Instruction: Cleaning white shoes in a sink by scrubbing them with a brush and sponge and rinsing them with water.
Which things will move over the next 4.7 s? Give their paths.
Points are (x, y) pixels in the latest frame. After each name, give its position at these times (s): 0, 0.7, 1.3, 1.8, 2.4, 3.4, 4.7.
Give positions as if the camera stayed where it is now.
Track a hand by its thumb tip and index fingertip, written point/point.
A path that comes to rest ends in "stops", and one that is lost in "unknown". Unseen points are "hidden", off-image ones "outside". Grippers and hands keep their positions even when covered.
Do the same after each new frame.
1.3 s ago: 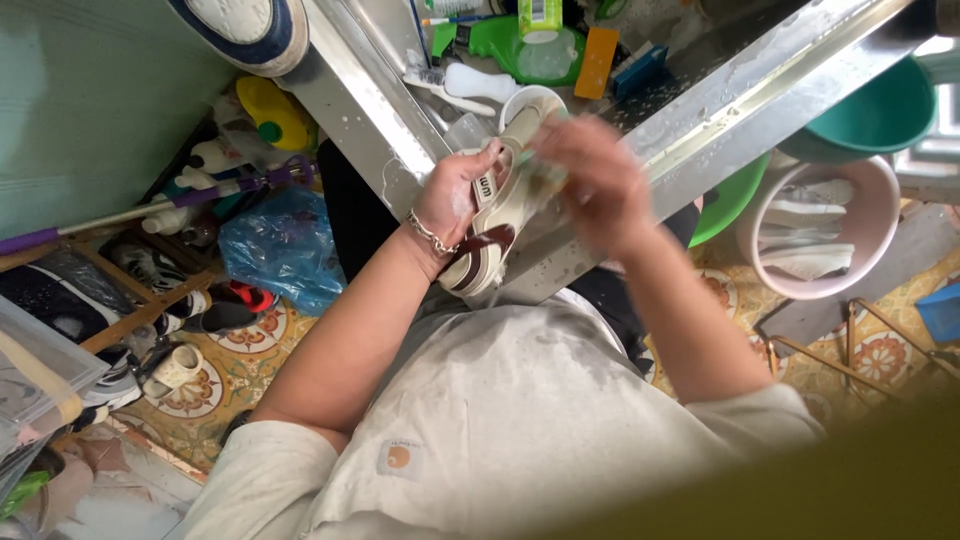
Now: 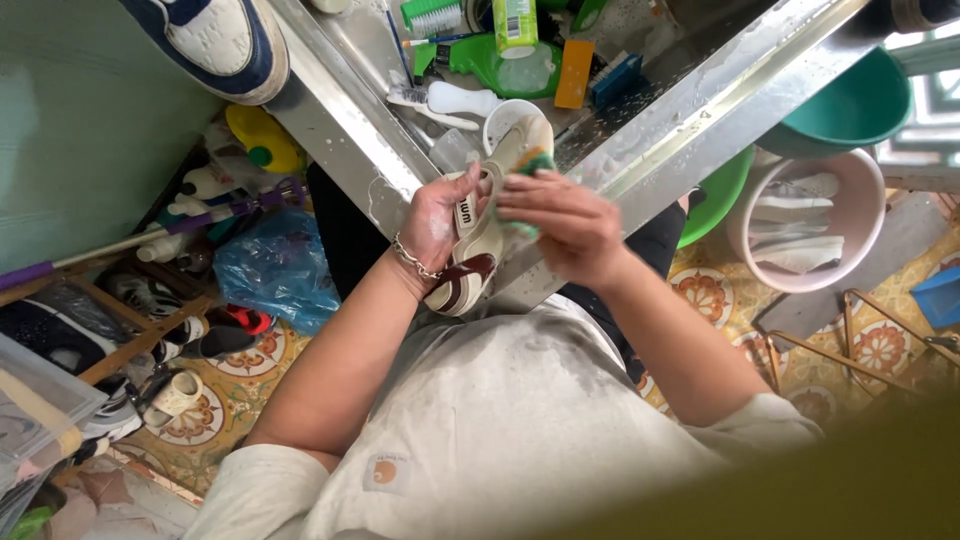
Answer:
green and orange sponge: (528, 180) (557, 151) (580, 131) (564, 176) (569, 160) (620, 154) (631, 182)
left hand: (488, 159)/(504, 175) (471, 171)/(495, 171) (459, 169)/(481, 169) (468, 162)/(492, 178) (467, 157)/(484, 176) (474, 166)/(492, 186) (468, 169)/(496, 183)
right hand: (545, 199)/(517, 198) (562, 158)/(543, 155) (579, 131)/(567, 122) (560, 172)/(547, 166) (564, 154)/(557, 151) (592, 157)/(592, 170) (616, 177)/(609, 184)

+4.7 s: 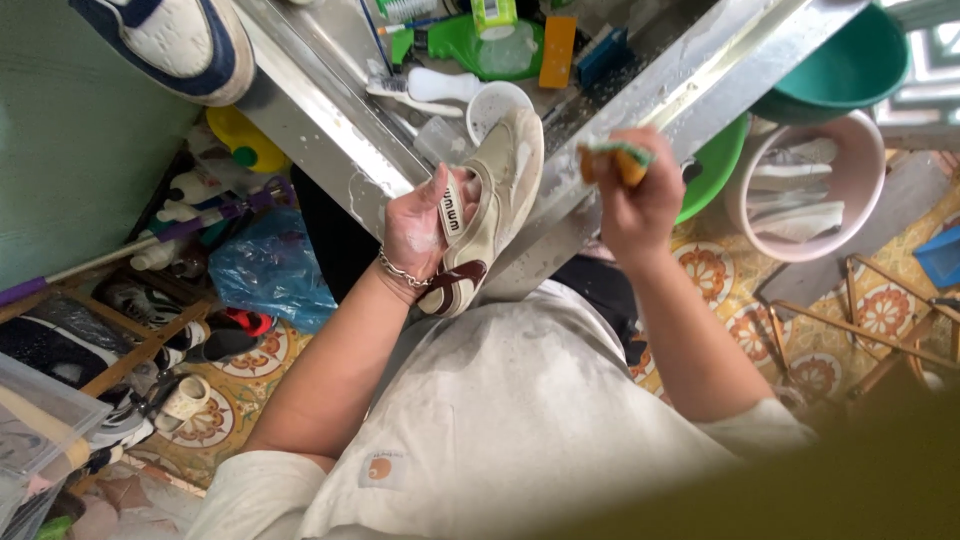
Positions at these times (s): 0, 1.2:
green and orange sponge: (615, 160) (559, 181)
right hand: (599, 156)/(593, 164) (562, 176)/(546, 164)

